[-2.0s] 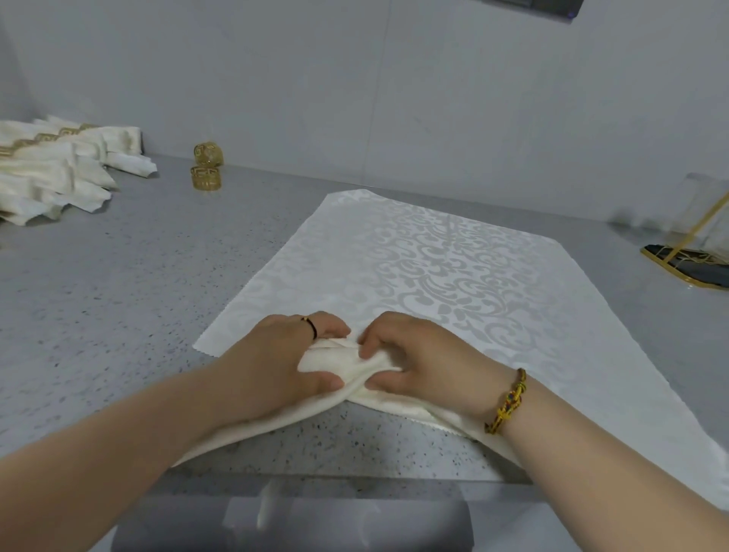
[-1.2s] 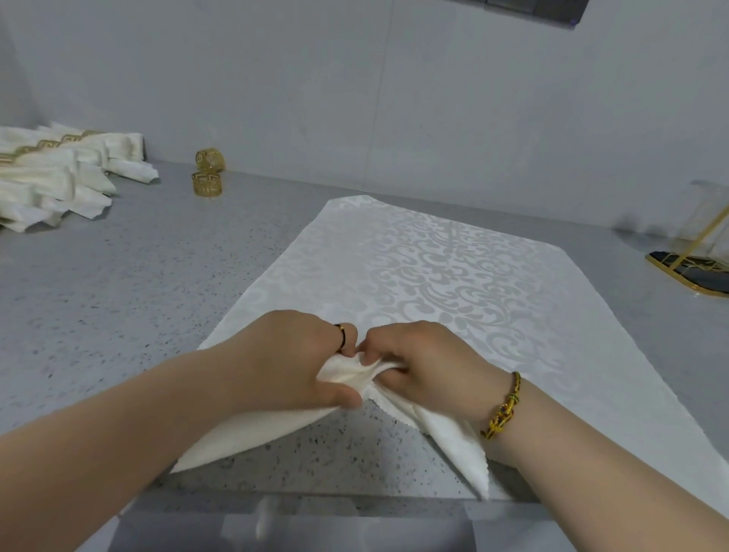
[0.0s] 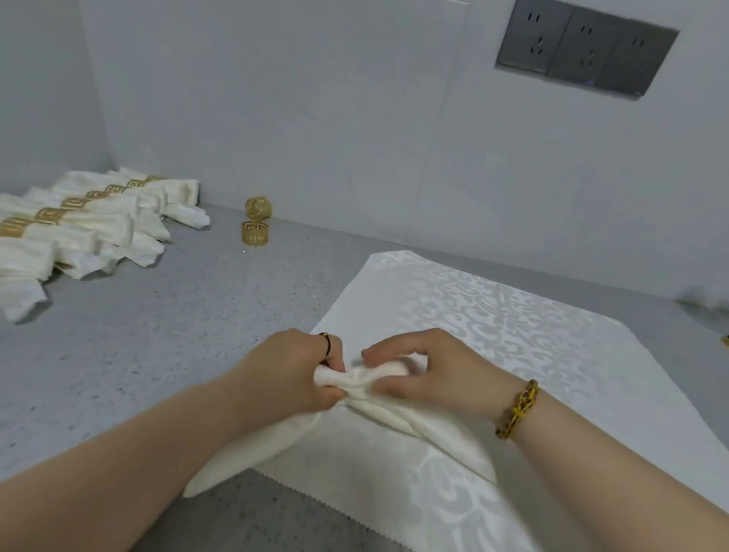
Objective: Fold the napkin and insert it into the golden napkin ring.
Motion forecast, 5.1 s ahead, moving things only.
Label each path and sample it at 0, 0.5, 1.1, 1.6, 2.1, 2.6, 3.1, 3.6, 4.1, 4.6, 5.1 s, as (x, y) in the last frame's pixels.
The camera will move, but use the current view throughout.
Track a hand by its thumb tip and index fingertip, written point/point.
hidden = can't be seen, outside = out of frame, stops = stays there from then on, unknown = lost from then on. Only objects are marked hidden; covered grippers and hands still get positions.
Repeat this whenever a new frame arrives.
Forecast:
cream cloth napkin: (351, 387) (217, 308) (215, 310) (240, 305) (339, 325) (368, 346) (385, 375) (382, 397) (383, 397) (319, 392) (317, 391)
golden napkin ring: (255, 233) (255, 233) (259, 231) (403, 322) (518, 333) (487, 341) (473, 353) (457, 383) (457, 392) (444, 390) (426, 376)
left hand: (353, 390)/(341, 379) (224, 295)/(207, 293) (222, 297)/(204, 297) (248, 300)/(232, 295) (345, 327)/(328, 326) (376, 353)/(362, 350) (393, 387)/(386, 377) (402, 415)/(395, 395) (396, 408)/(398, 382) (466, 404)/(455, 380) (457, 403)/(438, 377)
right hand: (368, 380)/(358, 365) (288, 250)/(283, 238) (260, 232)/(262, 236) (394, 329)/(418, 312) (527, 352)/(524, 313) (468, 352)/(506, 324) (463, 363)/(472, 340) (454, 386)/(440, 380) (459, 384)/(471, 396) (449, 389)/(455, 398) (455, 382)/(452, 388)

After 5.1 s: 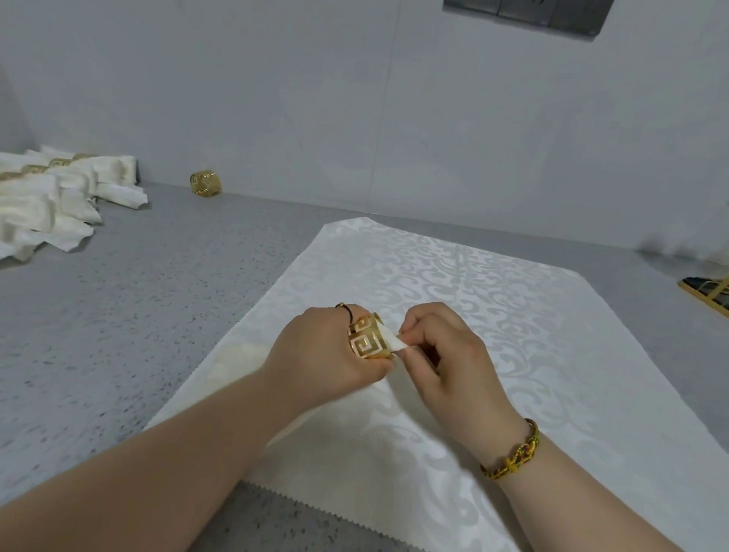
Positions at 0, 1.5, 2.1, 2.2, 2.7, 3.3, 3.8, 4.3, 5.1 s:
cream cloth napkin: (251, 364) (344, 345) (335, 359) (338, 343) (327, 346) (336, 348) (361, 346) (314, 335) outside
golden napkin ring: (369, 338) (316, 344) (357, 357) (362, 340) (348, 350) (355, 352) (335, 354) (333, 335) outside
left hand: (400, 362)/(384, 339) (341, 358)/(328, 327) (295, 366)/(285, 356) (300, 324)/(297, 316) (281, 327)/(269, 283) (360, 375)/(361, 293) (346, 341)/(323, 268) (246, 307)/(252, 329) outside
right hand: (399, 341)/(397, 348) (417, 343)/(418, 379) (404, 325)/(403, 333) (411, 316)/(406, 328) (394, 337)/(400, 329) (356, 362)/(350, 311) (365, 341)/(389, 273) (397, 328)/(419, 347) outside

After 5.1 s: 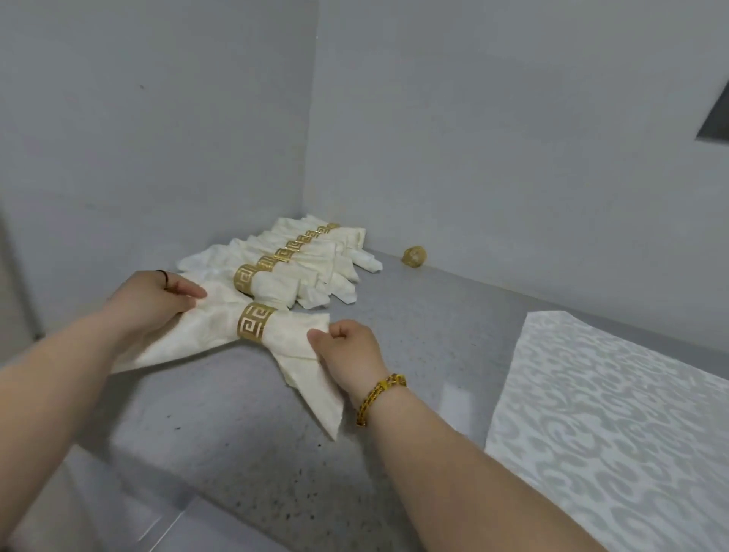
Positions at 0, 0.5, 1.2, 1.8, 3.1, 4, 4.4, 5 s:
cream cloth napkin: (237, 323) (250, 300) (260, 305) (270, 310) (270, 310) (270, 310) hidden hidden
golden napkin ring: (255, 322) (232, 291) (234, 291) hidden hidden hidden hidden hidden
cream patterned cloth napkin: (627, 432) (627, 432) (627, 432) (627, 432) (586, 459) (526, 457) (535, 444) (567, 427)
left hand: (198, 298)/(208, 295) (197, 286)/(196, 266) (247, 294)/(253, 274) outside/(670, 511) outside (521, 369)/(510, 356) (578, 400)/(542, 360) (570, 402)/(529, 365)
right hand: (306, 332)/(329, 345) (274, 296)/(280, 303) (322, 313)/(326, 307) outside/(697, 548) outside (612, 349)/(589, 345) (587, 336)/(575, 346) (573, 327)/(576, 316)

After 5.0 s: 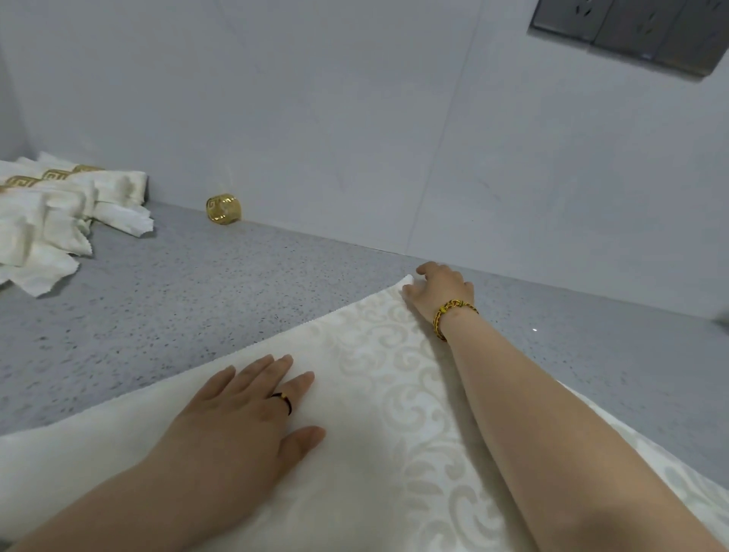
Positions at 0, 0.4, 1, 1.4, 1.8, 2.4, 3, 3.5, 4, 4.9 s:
cream patterned cloth napkin: (370, 421) (370, 421) (419, 420) (444, 517) (449, 527) (431, 482) (446, 501) (469, 454) (451, 470) (478, 522)
left hand: (291, 463)/(328, 352) outside/(408, 467) outside outside (485, 538)/(414, 391) outside/(415, 394) (456, 477)/(426, 420) (423, 308)/(413, 322) (420, 339)/(425, 322) (439, 374)/(437, 385)
right hand: (407, 282)/(415, 267) outside/(401, 533) outside/(678, 481) outside (495, 379)/(492, 348) (447, 318)/(455, 317) (450, 317)/(465, 341) (465, 301)/(474, 330) (434, 350)/(444, 339) (458, 369)/(481, 393)

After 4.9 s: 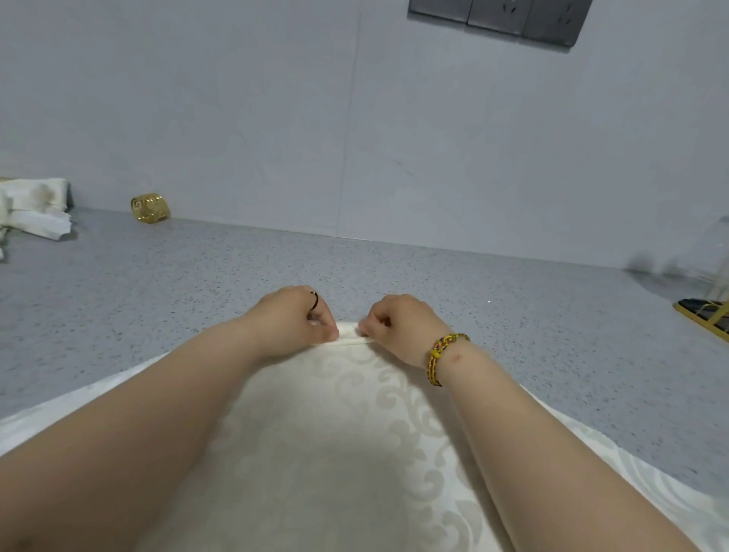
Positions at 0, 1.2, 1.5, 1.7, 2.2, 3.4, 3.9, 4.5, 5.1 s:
cream patterned cloth napkin: (342, 438) (330, 481) (334, 474) (334, 477) (332, 512) outside outside outside outside
left hand: (341, 332)/(334, 339) (332, 349)/(320, 362) (322, 365)/(324, 337) (324, 362)/(326, 344) (313, 388)/(331, 381) (305, 444)/(272, 474) (293, 449)/(288, 425) (254, 526)/(277, 512) (241, 519)/(269, 507)
right hand: (358, 325)/(374, 342) (369, 357)/(371, 362) (358, 360)/(349, 333) (362, 357)/(347, 354) (362, 402)/(362, 398) (369, 447)/(402, 470) (369, 458)/(361, 450) (362, 546)/(364, 512) outside

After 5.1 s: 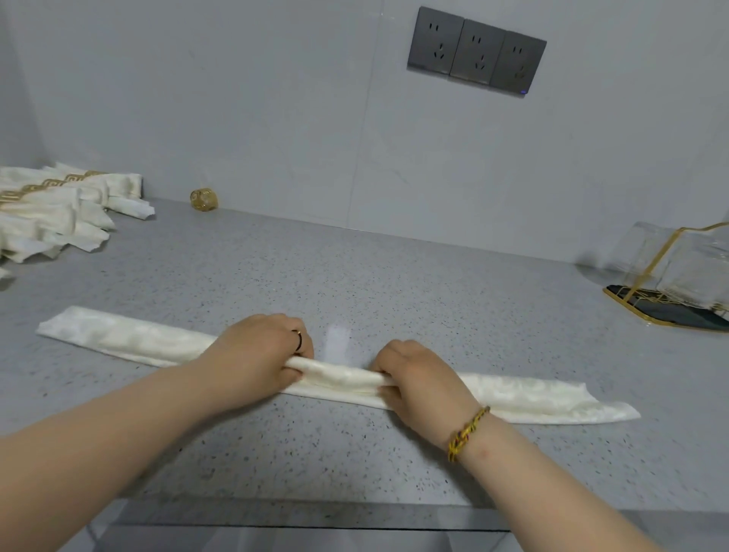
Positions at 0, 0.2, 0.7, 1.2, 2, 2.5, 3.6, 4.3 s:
cream patterned cloth napkin: (339, 381) (339, 389) (305, 387) (323, 389) (380, 396) (408, 395) (420, 403) (423, 398)
left hand: (309, 355)/(321, 354) (316, 404)/(330, 371) (277, 408)/(320, 349) (203, 382)/(189, 371) (384, 373)/(367, 385) (366, 341)/(369, 392) (382, 445)/(391, 429) (391, 416)/(413, 419)
right hand: (389, 390)/(371, 380) (379, 416)/(364, 404) (312, 362)/(309, 351) (311, 395)/(269, 377) (327, 397)/(351, 371) (407, 369)/(404, 387) (590, 385)/(607, 374) (436, 354)/(441, 354)

